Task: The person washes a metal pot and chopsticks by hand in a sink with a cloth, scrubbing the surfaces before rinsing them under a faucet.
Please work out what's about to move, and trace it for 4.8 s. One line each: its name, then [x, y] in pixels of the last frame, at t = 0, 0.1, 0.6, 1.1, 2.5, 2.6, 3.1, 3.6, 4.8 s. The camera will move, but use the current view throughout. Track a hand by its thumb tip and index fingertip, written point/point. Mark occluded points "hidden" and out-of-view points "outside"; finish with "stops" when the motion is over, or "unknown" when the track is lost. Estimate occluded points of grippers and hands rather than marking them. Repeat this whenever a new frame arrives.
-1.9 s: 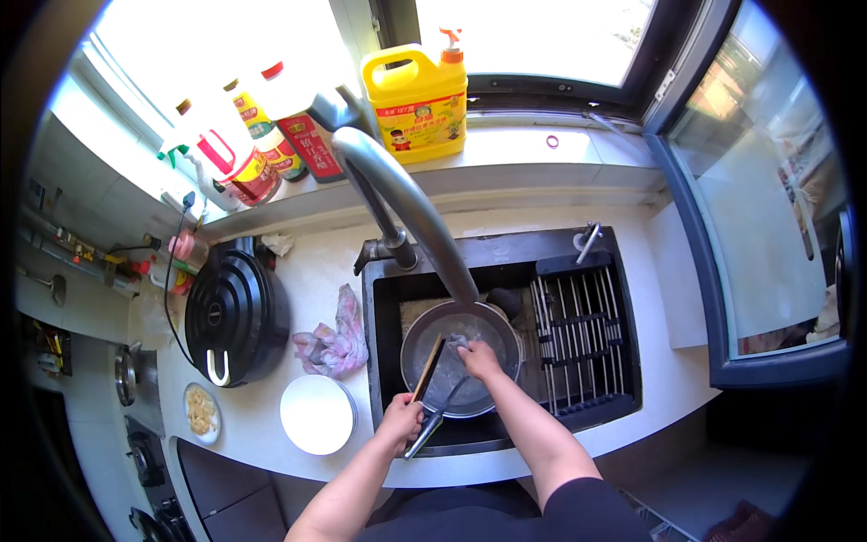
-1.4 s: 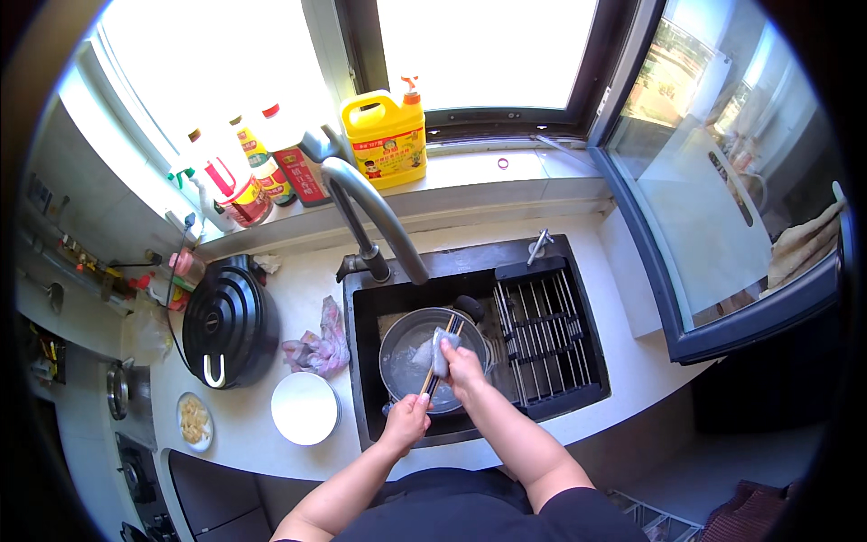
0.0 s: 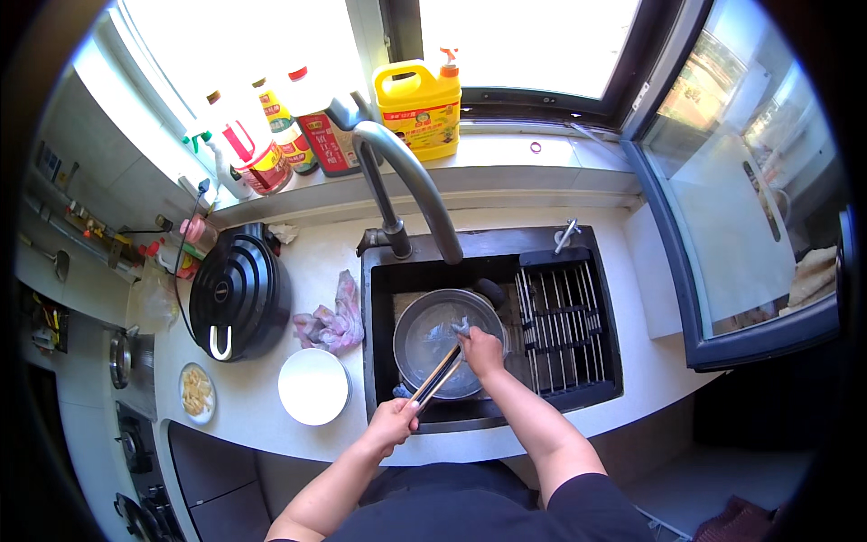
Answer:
bunch of wooden and black chopsticks: [433, 381] [423, 380] [423, 350] [452, 345] [443, 373] [439, 380] [438, 374] [435, 370] [397, 329]
small gray dishcloth: [462, 331] [465, 329] [454, 352] [456, 330] [461, 317] [456, 318] [464, 314] [458, 329] [449, 379]
left hand: [416, 401]/[418, 412] [408, 400]/[412, 410] [426, 379]/[421, 380] [440, 384]/[441, 384] [429, 399]/[433, 424] [425, 399]/[429, 427] [427, 403]/[427, 406] [423, 392]/[428, 418] [398, 316]/[407, 313]
right hand: [462, 335]/[470, 337] [467, 338]/[471, 337] [458, 350]/[451, 350] [458, 323]/[454, 320] [463, 312]/[457, 311] [460, 311]/[453, 309] [478, 308]/[467, 306] [459, 324]/[453, 327] [444, 372]/[436, 372]

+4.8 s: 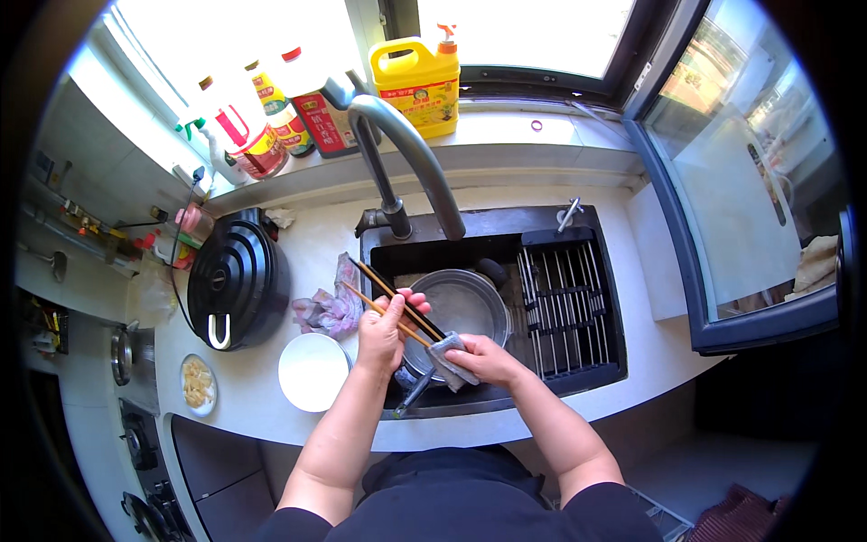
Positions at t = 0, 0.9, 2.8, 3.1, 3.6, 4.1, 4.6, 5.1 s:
bunch of wooden and black chopsticks: [397, 309] [356, 319] [310, 372] stops
small gray dishcloth: [451, 360] [413, 350] [446, 329] [449, 327] [438, 322] [450, 341] [456, 334] [433, 343]
metal ladle with green handle: [423, 382] [423, 382] [431, 376] [427, 373] [433, 375] [439, 377] [440, 375] [424, 370]
left hand: [398, 296]/[407, 293] [359, 306]/[367, 307] [432, 405]/[433, 396] [433, 398]/[431, 396] [436, 400]/[433, 400] [446, 394]/[443, 393] [442, 378]/[442, 378] [433, 389]/[430, 376]
right hand: [446, 353]/[438, 353] [419, 361]/[417, 342] [447, 315]/[439, 311] [453, 316]/[457, 311] [443, 329]/[440, 328] [448, 333]/[448, 338] [460, 331]/[460, 328] [442, 344]/[435, 334]

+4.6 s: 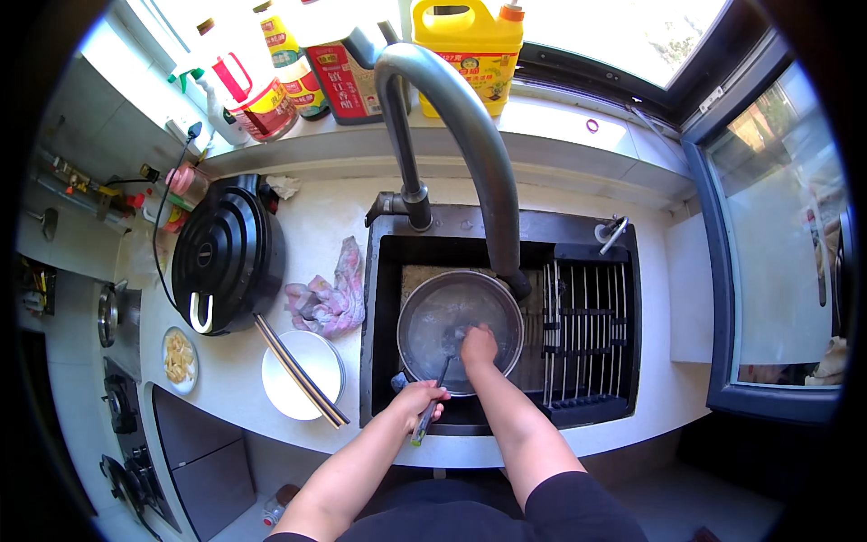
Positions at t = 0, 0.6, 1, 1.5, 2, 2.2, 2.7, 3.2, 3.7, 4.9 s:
small gray dishcloth: [463, 337] [438, 346] [438, 358] [447, 353] [437, 370] [456, 341] [472, 314] [461, 332] hidden [449, 330]
left hand: [443, 389]/[444, 388] [433, 405]/[431, 386] [437, 399]/[436, 384] [437, 394]/[438, 382] [428, 381]/[430, 378] [431, 389]/[434, 378] [422, 416]/[432, 396] [428, 417]/[439, 396] [440, 390]/[438, 375] [444, 403]/[432, 381]
right hand: [469, 335]/[468, 331] [447, 349]/[441, 336] [447, 359]/[434, 350] [456, 348]/[451, 338] [445, 365]/[432, 356] [459, 354]/[447, 343] [478, 333]/[471, 319] [469, 335]/[461, 325] [472, 345]/[473, 339] [453, 355]/[450, 354]

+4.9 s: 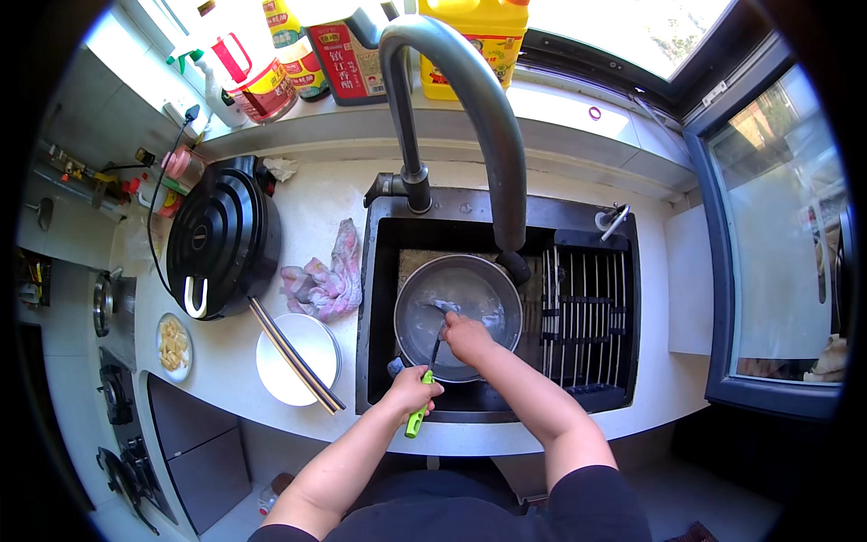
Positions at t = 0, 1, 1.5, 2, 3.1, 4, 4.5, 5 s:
small gray dishcloth: [446, 316] [441, 317] [474, 288] [452, 302] [458, 321] [469, 313] [465, 320] [466, 333]
metal ladle with green handle: [432, 359] [428, 350] [430, 362] [435, 364] [413, 372] [434, 371] [441, 369] [437, 381]
left hand: [440, 390]/[428, 368] [437, 373]/[433, 365] [438, 391]/[430, 376] [435, 372]/[440, 380] [408, 385]/[415, 398] [421, 396]/[413, 388] [438, 380]/[438, 370] [435, 410]/[432, 376]
right hand: [449, 342]/[447, 341] [442, 334]/[434, 332] [471, 305]/[469, 306] [460, 309]/[460, 300] [468, 322]/[468, 317] [471, 322]/[479, 306] [469, 326]/[467, 323] [464, 317]/[464, 308]

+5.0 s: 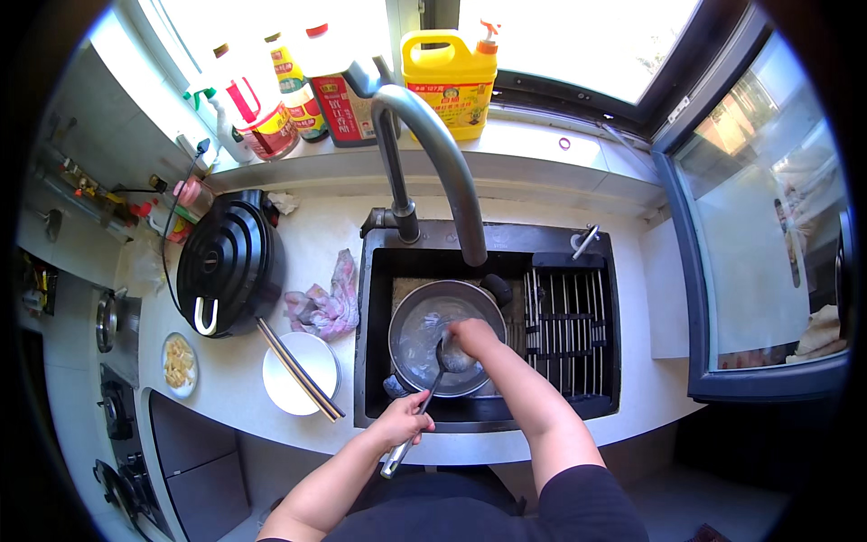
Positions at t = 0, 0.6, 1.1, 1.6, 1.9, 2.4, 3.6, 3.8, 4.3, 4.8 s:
small gray dishcloth: [457, 352] [471, 335] [469, 342] [465, 338] [457, 343] [438, 349] [440, 342] [461, 336] [417, 373] [445, 387]
metal ladle with green handle: [429, 393] [422, 366] [420, 366] [420, 369] [407, 374] [250, 410] [278, 402] stops
left hand: [428, 420]/[425, 390] [408, 416]/[414, 380] [412, 416]/[414, 384] [410, 418]/[417, 388] [399, 419]/[398, 389] [260, 459]/[262, 439] [270, 421]/[263, 411] [325, 447]/[325, 442] [412, 387]/[384, 373] [416, 388]/[392, 369]
right hand: [455, 338]/[454, 330] [469, 327]/[473, 328] [476, 317]/[468, 322] [480, 310]/[467, 333] [476, 318]/[459, 322] [446, 333]/[441, 326] [448, 324]/[442, 316] [461, 333]/[463, 326] [421, 375]/[412, 367] [453, 388]/[438, 385]

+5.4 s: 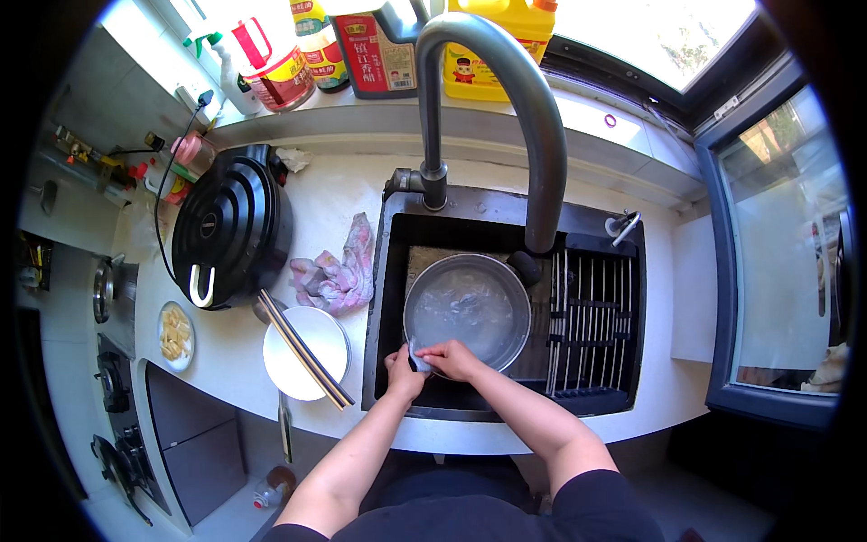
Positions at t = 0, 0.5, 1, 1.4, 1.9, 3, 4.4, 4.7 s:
small gray dishcloth: [420, 356] [417, 351] hidden hidden hidden [502, 281] [483, 279] [467, 288]
left hand: [430, 371]/[407, 342] [428, 374]/[409, 341] [429, 374]/[408, 340] [443, 371]/[445, 349] [459, 383]/[452, 373] [460, 384]/[444, 371] [456, 388]/[420, 336] [455, 387]/[418, 333]
right hand: [425, 354]/[416, 347] [425, 353]/[414, 343] [483, 352]/[492, 342] [482, 375]/[486, 371] [514, 360]/[515, 347] [512, 320]/[508, 305] [475, 285]/[482, 278] [461, 292]/[464, 285]

